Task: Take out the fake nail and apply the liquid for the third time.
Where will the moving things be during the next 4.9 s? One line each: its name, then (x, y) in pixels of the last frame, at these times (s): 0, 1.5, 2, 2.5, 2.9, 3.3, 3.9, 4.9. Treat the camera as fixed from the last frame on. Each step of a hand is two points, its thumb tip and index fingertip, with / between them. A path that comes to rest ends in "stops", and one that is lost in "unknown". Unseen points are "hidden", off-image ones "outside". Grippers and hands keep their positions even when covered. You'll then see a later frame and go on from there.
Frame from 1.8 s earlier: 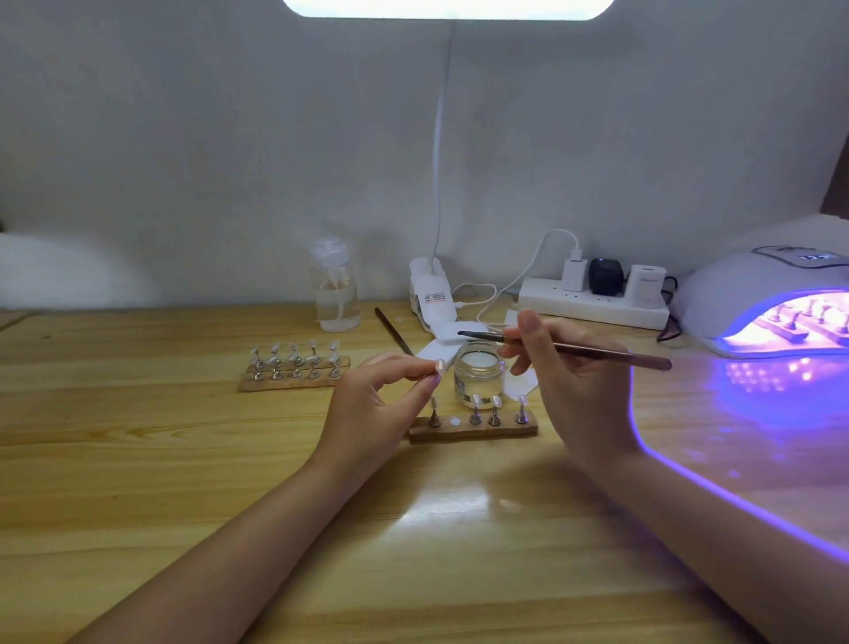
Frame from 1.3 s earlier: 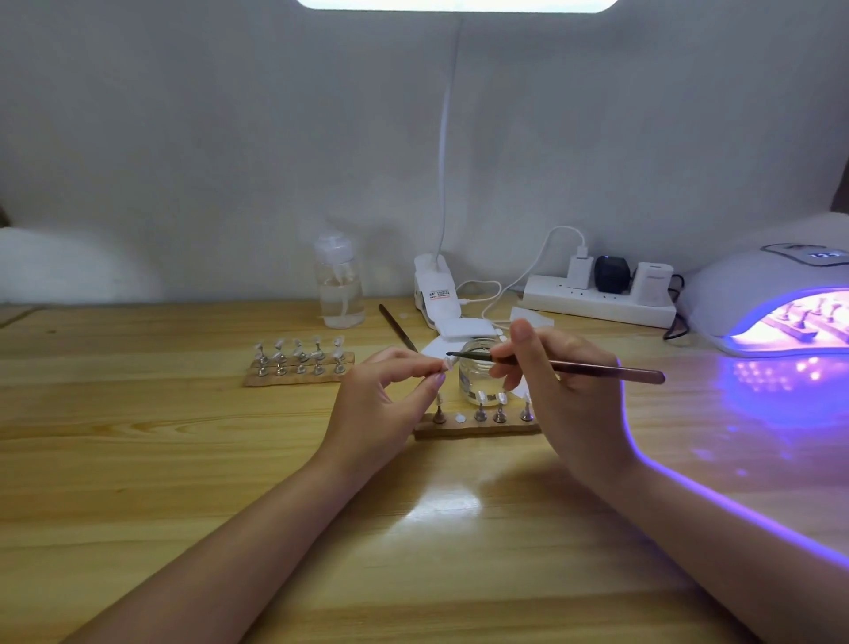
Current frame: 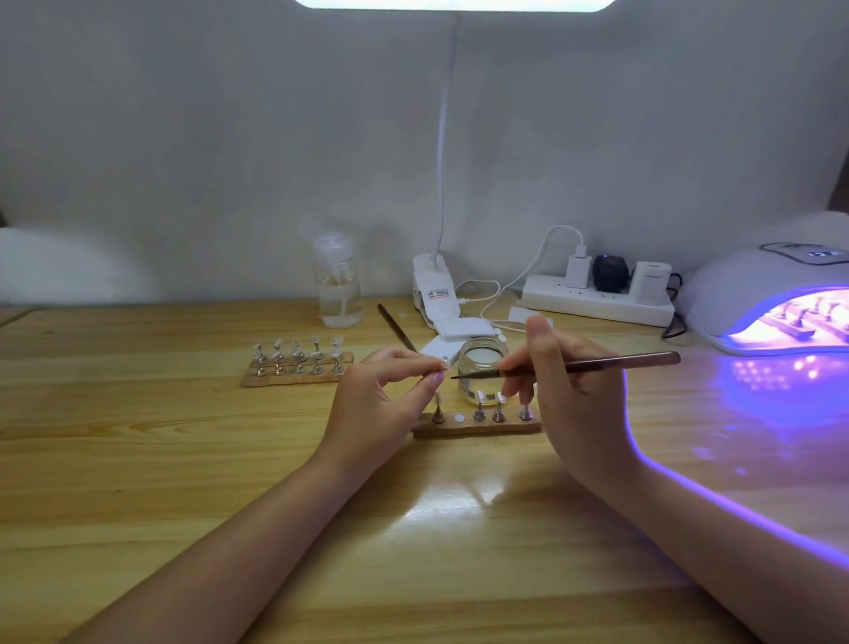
copper-handled nail brush: (568, 367) (551, 371) (557, 369) (568, 370) (559, 366) (573, 365) (557, 369) (560, 369)
right hand: (532, 317)/(499, 364) (522, 327)/(485, 354) (525, 319)/(491, 357) (537, 318)/(499, 368) (532, 317)/(491, 354) (550, 316)/(504, 362) (529, 317)/(491, 351) (526, 317)/(491, 372)

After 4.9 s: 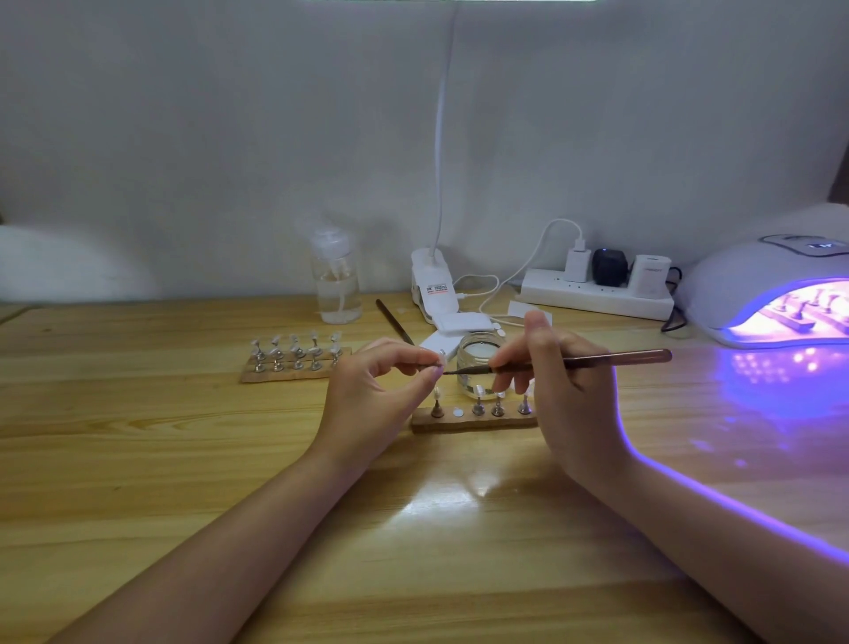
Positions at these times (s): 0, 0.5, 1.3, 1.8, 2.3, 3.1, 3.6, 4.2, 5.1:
right hand: (525, 311)/(489, 366) (535, 309)/(490, 353) (542, 302)/(497, 349) (533, 304)/(492, 355) (530, 310)/(488, 365) (524, 309)/(484, 343) (538, 305)/(490, 340) (528, 309)/(484, 340) (539, 309)/(490, 362)

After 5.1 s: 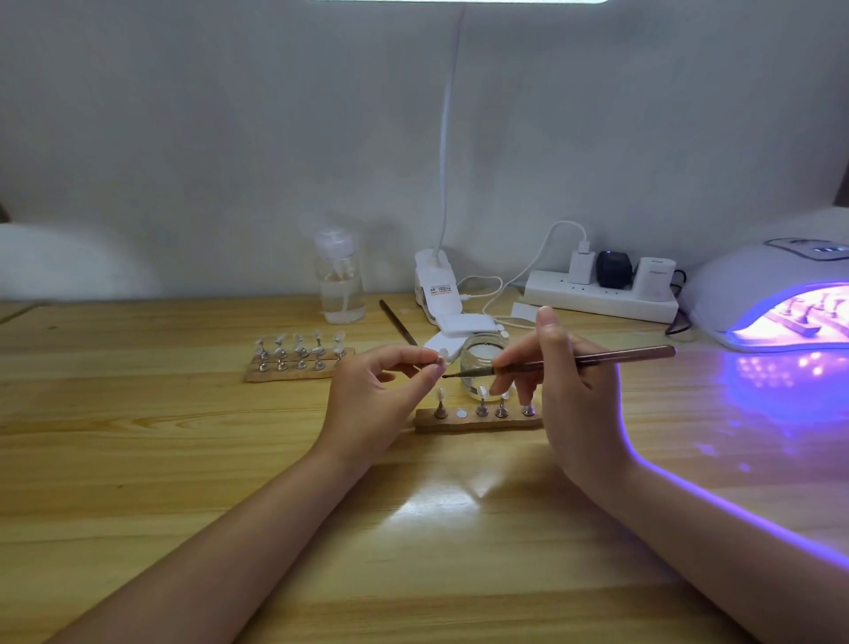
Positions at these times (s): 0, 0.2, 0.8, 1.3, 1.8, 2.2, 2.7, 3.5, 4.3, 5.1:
right hand: (544, 311)/(494, 364) (556, 300)/(507, 346) (538, 312)/(489, 352) (530, 310)/(486, 343) (532, 310)/(487, 344) (550, 296)/(501, 351) (555, 300)/(504, 355) (543, 302)/(492, 342) (549, 306)/(492, 354) (553, 307)/(502, 363)

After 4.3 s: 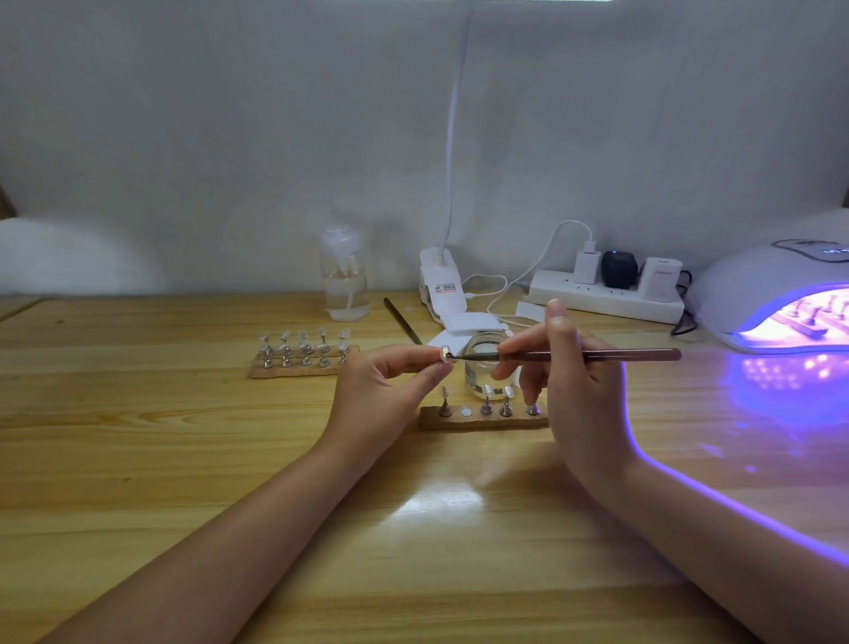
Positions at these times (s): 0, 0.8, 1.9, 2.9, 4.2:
copper-handled nail brush: (565, 356) (569, 357) (610, 346) (611, 343) (566, 280)
fake nail on metal stand: (446, 356) (447, 356) (469, 401) (450, 407) (450, 407)
left hand: (452, 364)/(452, 348) (453, 366)/(454, 351) (480, 405)/(475, 374) (478, 425)/(476, 394) (482, 410)/(476, 412)
right hand: (556, 305)/(498, 352) (559, 305)/(508, 361) (610, 305)/(560, 338) (571, 298)/(561, 333) (525, 256)/(545, 299)

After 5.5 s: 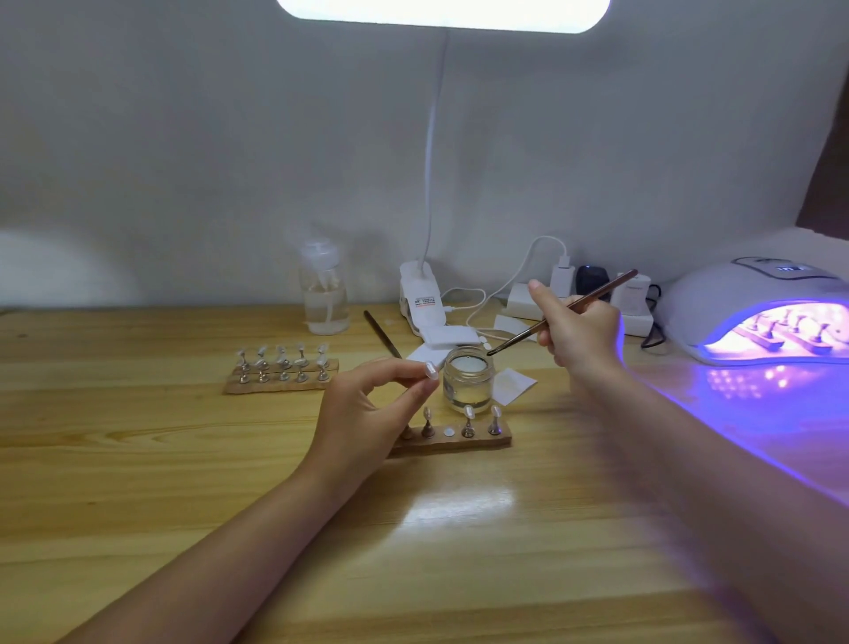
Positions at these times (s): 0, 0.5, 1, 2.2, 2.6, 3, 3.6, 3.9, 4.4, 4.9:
copper-handled nail brush: (562, 313) (583, 324) (539, 337) (530, 351) (523, 350) (533, 346) (527, 347) (539, 347) (540, 348) (537, 355)
left hand: (437, 384)/(441, 373) (433, 381)/(440, 365) (427, 376)/(433, 356) (420, 378)/(432, 362) (421, 379)/(433, 365) (423, 380)/(433, 364) (422, 380)/(433, 364) (423, 377)/(434, 362) (426, 374)/(426, 363) (423, 375)/(425, 364)
right hand: (534, 280)/(545, 320) (560, 286)/(564, 333) (504, 291)/(473, 327) (499, 305)/(462, 350) (490, 306)/(454, 346) (503, 301)/(463, 345) (495, 303)/(458, 347) (515, 297)/(477, 359) (514, 302)/(470, 345) (503, 302)/(467, 358)

